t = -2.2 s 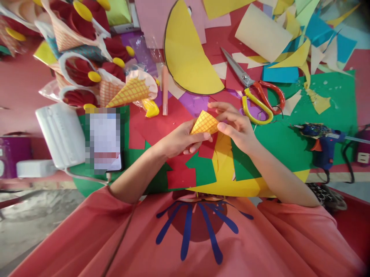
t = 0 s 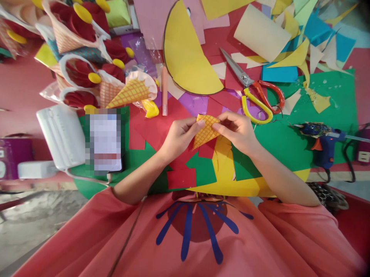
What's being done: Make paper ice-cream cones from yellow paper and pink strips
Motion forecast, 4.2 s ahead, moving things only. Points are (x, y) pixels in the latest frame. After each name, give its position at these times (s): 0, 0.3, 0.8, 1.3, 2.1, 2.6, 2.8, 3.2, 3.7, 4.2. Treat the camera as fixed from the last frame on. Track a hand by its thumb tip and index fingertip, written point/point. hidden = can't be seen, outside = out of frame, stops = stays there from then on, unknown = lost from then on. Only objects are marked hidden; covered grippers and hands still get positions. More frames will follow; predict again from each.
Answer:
yellow waffle-patterned paper cone: (206, 129) (210, 121) (216, 111) (219, 106) (211, 115) (205, 125) (203, 120) (199, 121) (194, 116) (196, 118)
scissors with red and yellow handles: (251, 85) (251, 85) (251, 85) (251, 85) (251, 85) (251, 85) (251, 85) (250, 86) (280, 67) (256, 144)
left hand: (208, 120)/(194, 135) (215, 126)/(210, 131) (215, 128)/(210, 133) (212, 126)/(208, 133) (208, 122)/(199, 123) (217, 130)/(217, 139) (211, 124)/(214, 131) (205, 117)/(210, 130) (207, 117)/(206, 129) (204, 115)/(206, 127)
right hand: (211, 125)/(215, 128) (216, 122)/(219, 120) (214, 119)/(221, 121) (224, 108)/(230, 117) (228, 104)/(218, 109) (214, 123)/(218, 129) (242, 100)/(238, 93) (251, 106)/(254, 80) (270, 97)/(271, 73) (257, 153)/(241, 144)

